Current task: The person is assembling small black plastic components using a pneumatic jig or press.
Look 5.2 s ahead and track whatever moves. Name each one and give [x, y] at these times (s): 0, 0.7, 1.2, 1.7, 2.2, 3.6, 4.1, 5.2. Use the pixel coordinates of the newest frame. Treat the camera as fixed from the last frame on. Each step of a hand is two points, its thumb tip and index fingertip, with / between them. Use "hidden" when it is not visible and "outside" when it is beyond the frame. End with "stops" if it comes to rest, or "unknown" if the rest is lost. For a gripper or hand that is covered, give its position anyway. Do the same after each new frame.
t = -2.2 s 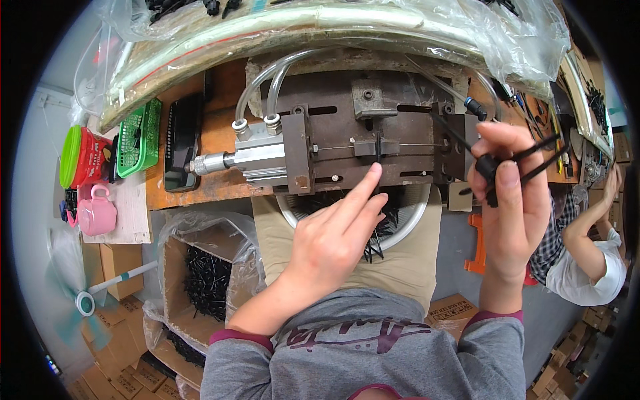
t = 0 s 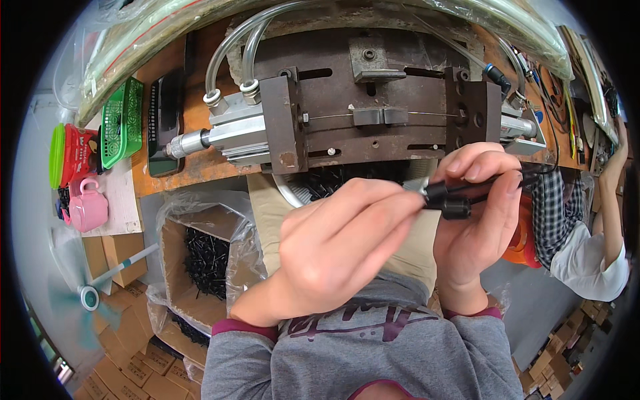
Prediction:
bunch of black plastic stems: [468, 194] [462, 199] [453, 183] [489, 183] [370, 104] [382, 100] hidden hidden
black plastic stem: hidden [380, 106] [380, 123] hidden hidden hidden hidden hidden
left hand: [400, 214]/[411, 194] [383, 179]/[385, 158] [412, 238]/[428, 214] [380, 179]/[385, 153] [370, 191]/[391, 155] [381, 169]/[384, 153] [413, 216]/[417, 170] outside
right hand: [513, 175]/[474, 172] [449, 180]/[448, 193] [430, 170]/[434, 184] [519, 166]/[477, 171] outside outside outside outside

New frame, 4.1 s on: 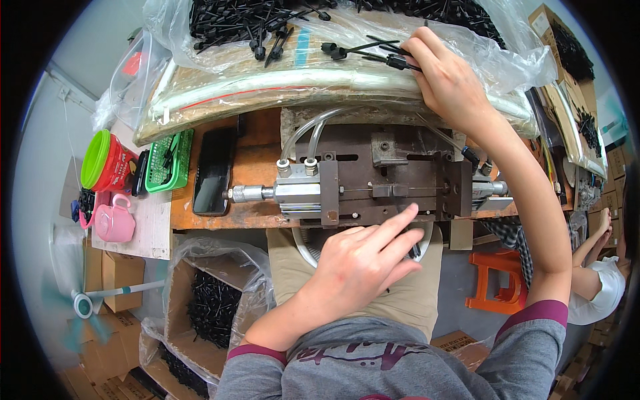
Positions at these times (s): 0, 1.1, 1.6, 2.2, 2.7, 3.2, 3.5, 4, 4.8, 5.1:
bunch of black plastic stems: [375, 53] [410, 45] [421, 55] [421, 55] [421, 55] [395, 38] [479, 72] [427, 209] [443, 254] [461, 260]
black plastic stem: hidden [336, 28] [394, 213] [389, 183] [388, 200] hidden hidden hidden hidden hidden
black plastic stem: hidden [325, 26] [375, 195] [376, 189] [369, 204] [389, 181] [400, 181] hidden hidden hidden
black plastic stem: hidden hidden hidden hidden hidden hidden hidden [407, 195] [390, 196] [390, 196]
left hand: [411, 263]/[414, 230] [337, 49]/[350, 63] [387, 216]/[405, 199] [362, 245]/[358, 185] [373, 252]/[375, 225] [387, 238]/[390, 221] [402, 241]/[402, 212] [404, 245]/[414, 220] [402, 252]/[408, 229] [402, 284]/[404, 253]
right hand: [414, 65]/[407, 49] [413, 42]/[421, 30] [407, 260]/[414, 242] [398, 233]/[399, 225] [416, 141]/[420, 115] [412, 48]/[421, 47] [452, 52]/[454, 66] [415, 211]/[406, 219] [427, 255]/[440, 238] [436, 249]/[444, 224]

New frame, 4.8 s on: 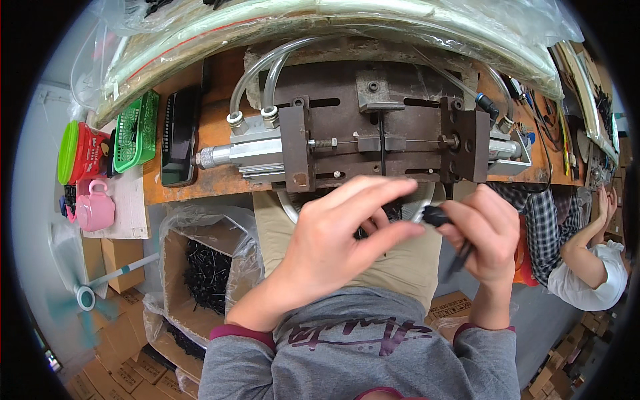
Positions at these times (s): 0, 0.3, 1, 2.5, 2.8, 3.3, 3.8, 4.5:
bunch of black plastic stems: [450, 232] [474, 246] [461, 215] [384, 132] hidden hidden hidden hidden
black plastic stem: hidden [392, 256] [384, 154] hidden hidden hidden hidden hidden
black plastic stem: hidden hidden hidden outside [438, 24] [388, 212] [195, 277] hidden
left hand: [398, 223]/[406, 194] [396, 266]/[399, 229] [400, 226]/[411, 202] [378, 205]/[384, 185] [379, 203]/[384, 180] [386, 233]/[400, 228] [214, 278]/[216, 268] [116, 138]/[108, 135]
right hand: [430, 228]/[447, 208] [442, 224]/[452, 190] [461, 193]/[442, 217] outside [434, 73]/[441, 45] [401, 231]/[412, 186] [49, 111]/[51, 91] [169, 39]/[174, 27]

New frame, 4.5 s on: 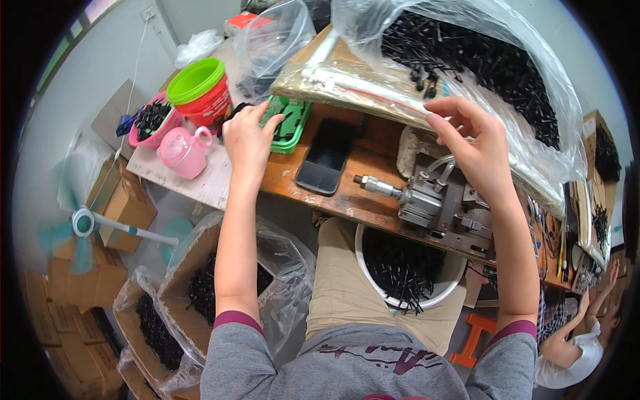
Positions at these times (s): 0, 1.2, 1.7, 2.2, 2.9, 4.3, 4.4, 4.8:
large handful of black plastic stems: hidden [405, 53] [474, 107] [498, 114] [503, 122] [488, 121] stops
black plastic stem: hidden hidden hidden hidden hidden [484, 211] [478, 222] [468, 223]
left hand: [277, 113]/[268, 104] [442, 168]/[450, 156] [458, 117]/[456, 100] [472, 128]/[470, 107] [498, 135]/[498, 126] [474, 249]/[474, 209] [463, 260]/[475, 225] [457, 264]/[464, 249]
right hand: [435, 112]/[432, 104] [395, 52]/[396, 20] [475, 103]/[454, 64] [518, 119]/[518, 94] [517, 155]/[520, 145] [462, 262]/[466, 253] [461, 264]/[466, 253] [527, 155]/[530, 134]

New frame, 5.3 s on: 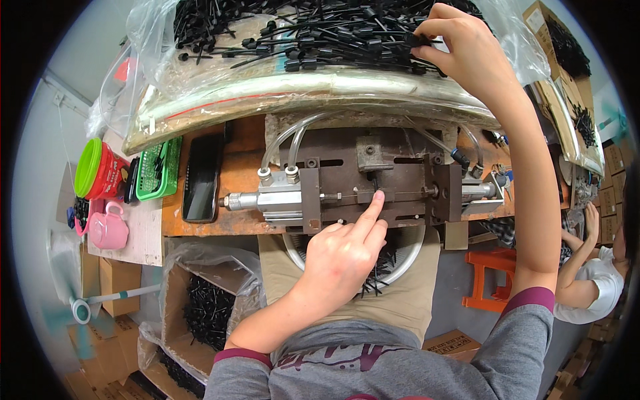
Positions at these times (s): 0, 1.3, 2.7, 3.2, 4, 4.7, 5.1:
bunch of black plastic stems: [425, 42] [490, 131] [415, 251] [446, 207] [376, 197] [379, 212] hidden
black plastic stem: hidden hidden hidden hidden hidden [324, 45] [382, 189]
left hand: [375, 244]/[376, 227] outside [397, 288]/[407, 254] [370, 248]/[376, 232] [334, 30]/[345, 15] [340, 67]/[332, 54] [374, 248]/[378, 223]
right hand: [426, 52]/[426, 39] [491, 122]/[488, 101] [413, 224]/[413, 202] [438, 206]/[452, 171] [388, 248]/[387, 234] [413, 73]/[414, 51] [378, 51]/[365, 34]

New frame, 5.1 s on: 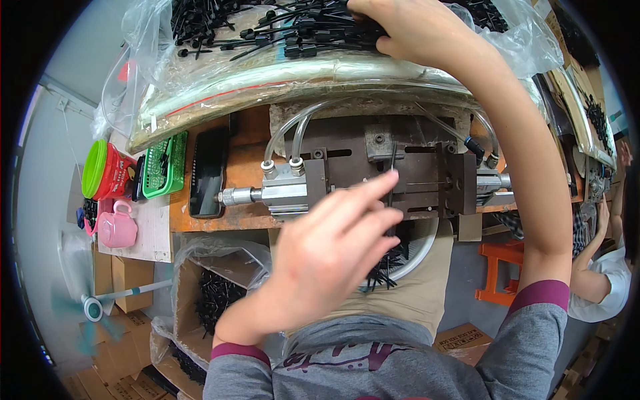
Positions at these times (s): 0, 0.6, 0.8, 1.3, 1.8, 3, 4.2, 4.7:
bunch of black plastic stems: [372, 22] [480, 3] [492, 27] [451, 117] [529, 101] hidden hidden hidden
black plastic stem: hidden hidden hidden [386, 151] [373, 187] [386, 182] hidden hidden
black plastic stem: hidden hidden hidden [426, 148] [352, 130] [356, 185] [386, 176] hidden
bunch of black plastic stems: hidden hidden hidden hidden hidden hidden [404, 22] [463, 40]
left hand: [384, 243]/[388, 216] [388, 238]/[388, 221] [404, 233]/[405, 197] [398, 189]/[413, 162] [335, 202]/[311, 137] [368, 252]/[351, 214] [385, 237]/[387, 223] [403, 216]/[397, 162]
right hand: [383, 36]/[368, 19] outside [471, 3]/outside [458, 106]/[437, 99] [495, 66]/[486, 47] [391, 240]/[390, 222] [410, 20]/[410, 13] [481, 13]/[460, 17]

